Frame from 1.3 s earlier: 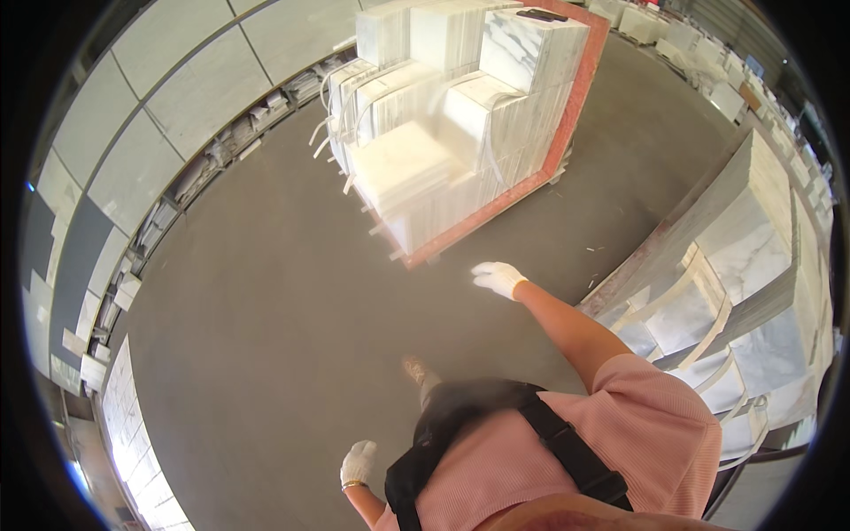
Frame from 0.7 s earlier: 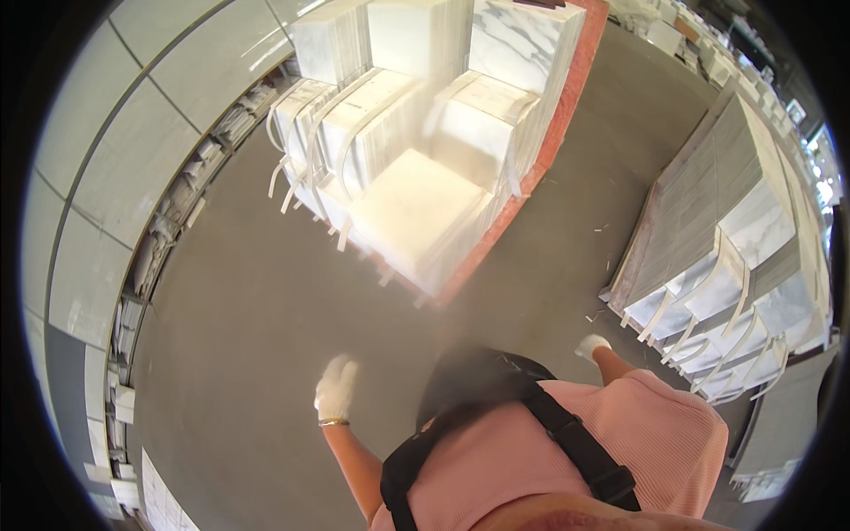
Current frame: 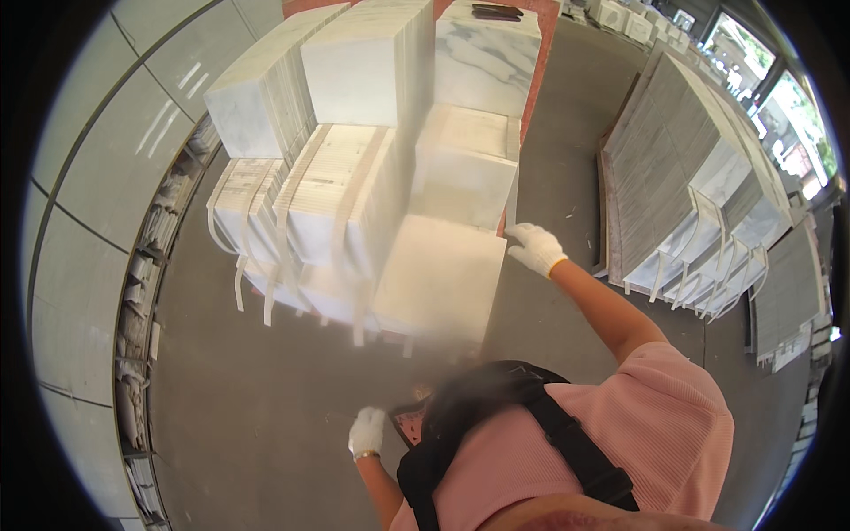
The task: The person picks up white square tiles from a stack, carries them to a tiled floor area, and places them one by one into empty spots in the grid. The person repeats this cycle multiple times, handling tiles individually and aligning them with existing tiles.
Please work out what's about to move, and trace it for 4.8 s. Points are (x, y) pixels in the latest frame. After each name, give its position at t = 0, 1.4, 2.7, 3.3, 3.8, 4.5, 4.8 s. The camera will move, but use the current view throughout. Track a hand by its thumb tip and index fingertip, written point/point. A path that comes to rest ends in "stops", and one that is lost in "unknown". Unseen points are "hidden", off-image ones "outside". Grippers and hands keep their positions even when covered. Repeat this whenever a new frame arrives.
white marble tile with bold grey veins: (482, 70) (474, 73) (405, 267) (375, 322) (406, 330) (285, 403) (294, 476)
left hand: (379, 413)/(374, 412) (427, 316)/(408, 298) (314, 344)/(334, 304) (279, 423)/(305, 368) (312, 429)/(334, 380) (197, 425)/(207, 407) (226, 457)/(229, 451)
right hand: (515, 249)/(510, 231) (487, 39)/(497, 36) (412, 188)/(403, 189) (379, 240)/(377, 246) (452, 258)/(441, 268) (336, 425)/(336, 418) (313, 493)/(316, 487)

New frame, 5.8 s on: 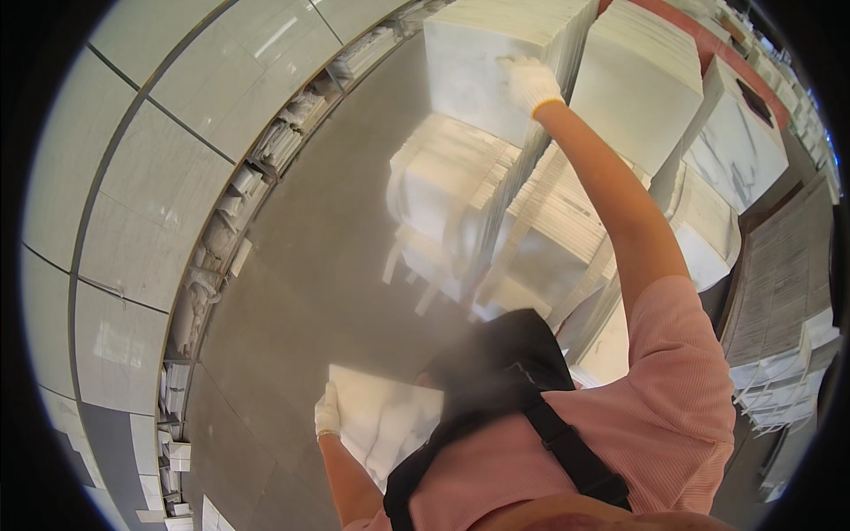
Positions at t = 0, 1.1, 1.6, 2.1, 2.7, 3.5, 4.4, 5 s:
white marble tile with bold grey veins: (380, 421) (325, 319) (366, 317) (356, 318) (340, 315) (365, 277) (514, 484) outside
plain white square tile: (632, 110) (630, 106) hidden hidden (638, 140) (439, 468) (355, 458) (388, 472)
left hand: (331, 383)/(336, 395) (305, 272)/(309, 291) (321, 265)/(317, 277) (306, 259)/(307, 278) (309, 254)/(310, 266) (401, 224)/(399, 222) (548, 519)/(561, 498) outside
right hand: (504, 80)/(500, 59) (665, 83)/(665, 65) unknown

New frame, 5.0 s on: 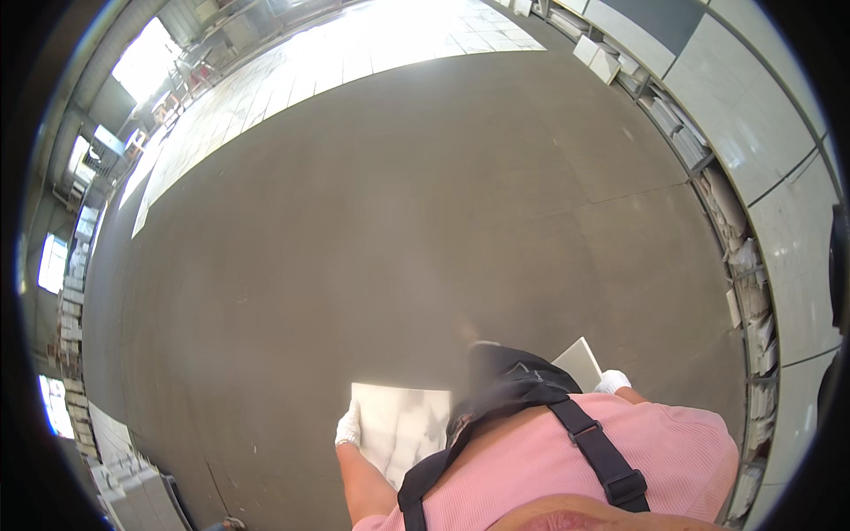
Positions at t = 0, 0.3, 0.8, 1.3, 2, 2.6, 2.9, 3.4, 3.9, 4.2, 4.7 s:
white marble tile with bold grey veins: (400, 426) (343, 397) (298, 335) (240, 307) (190, 265) (164, 250) (158, 238) (146, 232) (138, 233) (135, 233) (126, 239)
plain white square tile: (578, 365) (526, 330) (422, 207) (338, 207) (249, 184) (214, 180) (202, 180) (185, 179) (180, 182) (165, 182) (152, 183)
left hand: (354, 400)/(355, 411) (300, 368)/(307, 379) (258, 323)/(269, 337) (211, 303)/(222, 320) (168, 267)/(175, 281) (147, 253)/(153, 264) (143, 241)/(148, 252) (136, 232)/(140, 241) (127, 235)/(131, 244) (125, 234)/(130, 240) (119, 237)/(123, 244)
right hand: (596, 391)/(601, 385) (553, 351)/(557, 349) (442, 215)/(447, 214) (351, 211)/(359, 210) (252, 182)/(256, 179) (216, 177)/(220, 177) (201, 172)/(205, 171) (183, 178)/(187, 177) (181, 178)/(184, 178) (161, 177)/(164, 176) (147, 178)/(149, 178)

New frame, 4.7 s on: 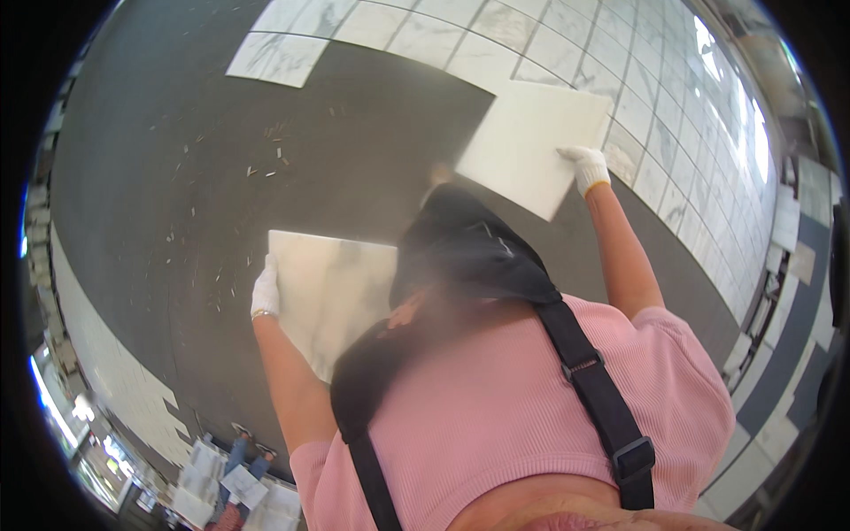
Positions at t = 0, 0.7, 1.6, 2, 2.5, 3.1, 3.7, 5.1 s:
white marble tile with bold grey veins: (331, 295) (269, 202) (229, 179) (240, 210) (239, 209) (233, 206) (263, 181) (314, 110)
plain white square tile: (534, 146) (447, 71) (375, 70) (385, 79) (387, 83) (402, 103) (387, 92) (387, 92)
left hand: (269, 255)/(279, 264) (222, 160)/(231, 176) (214, 137)/(221, 152) (235, 163)/(236, 187) (234, 171)/(230, 192) (230, 171)/(222, 192) (257, 141)/(253, 165) (267, 121)/(270, 137)
right hand: (561, 151)/(558, 150) (459, 71)/(463, 76) (393, 76)/(397, 80) (393, 84)/(399, 88) (399, 90)/(400, 92) (425, 112)/(428, 115) (348, 84)/(335, 114) (335, 106)/(338, 103)

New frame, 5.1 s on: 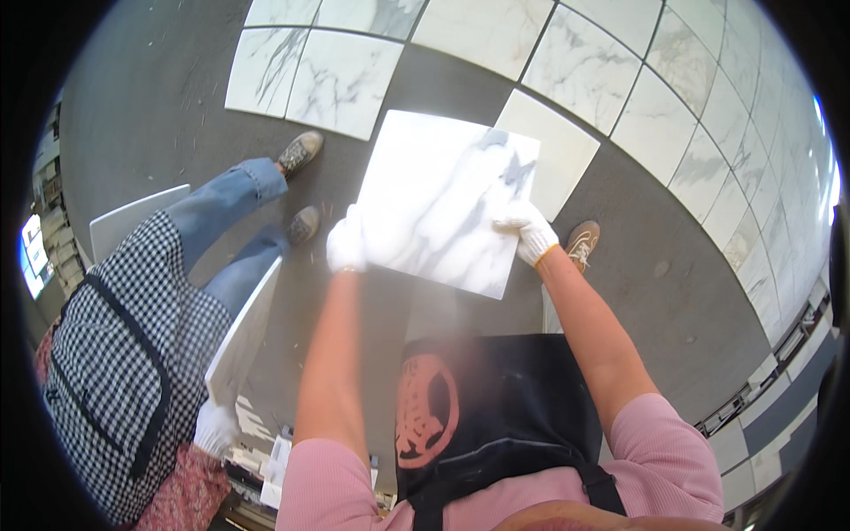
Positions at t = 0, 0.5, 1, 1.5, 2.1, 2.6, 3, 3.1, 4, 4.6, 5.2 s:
white marble tile with bold grey veins: (448, 200) (432, 134) (435, 117) (449, 184) (589, 309) (657, 334) (640, 349) (645, 346) (640, 281) (619, 218) (609, 209)
left hand: (352, 207)/(356, 224) (356, 137)/(354, 153) (369, 113)/(364, 126) (367, 197)/(373, 209) (488, 316)/(481, 316) (593, 310)/(563, 317) (584, 334)/(551, 338) (593, 339)/(561, 342) (610, 284)/(589, 286) (576, 221)/(560, 222) (567, 213)/(549, 216)
right hand: (499, 216)/(496, 200) (485, 129)/(485, 134) (488, 112)/(486, 117) (493, 196)/(490, 189) (632, 349)/(624, 331) (676, 365)/(673, 345) (657, 367)/(657, 352) (659, 362)/(659, 347) (653, 291)/(647, 290) (645, 229)/(635, 234) (634, 222)/(629, 229)

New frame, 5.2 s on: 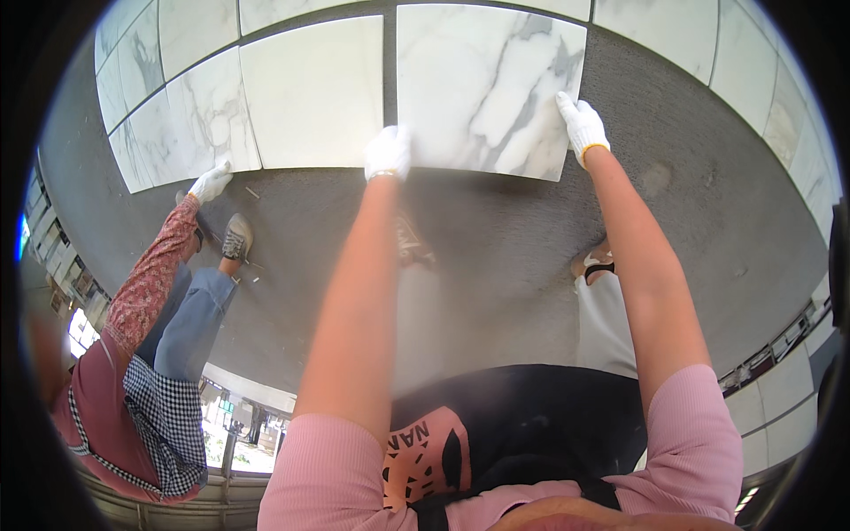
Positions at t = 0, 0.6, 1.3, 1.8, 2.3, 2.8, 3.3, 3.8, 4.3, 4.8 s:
plain white square tile: (313, 94) (313, 94) (313, 94) (317, 94) (329, 105) (331, 104) (336, 108) (338, 112) (333, 101) (329, 96)
left hand: (408, 125)/(399, 135) (406, 128)/(395, 136) (424, 138)/(388, 112) (407, 128)/(377, 112) (291, 154)/(281, 155) (296, 154)/(297, 150) (284, 153)/(282, 155) (287, 155)/(263, 166) (298, 155)/(277, 159) (311, 155)/(293, 163)
right hand: (557, 95)/(567, 108) (552, 95)/(566, 105) (573, 123)/(587, 132) (557, 129)/(577, 129) (399, 36)/(405, 9) (391, 27)/(405, 7) (409, 26)/(418, 5) (415, 29)/(417, 6) (411, 27)/(416, 6) (404, 29)/(416, 10)

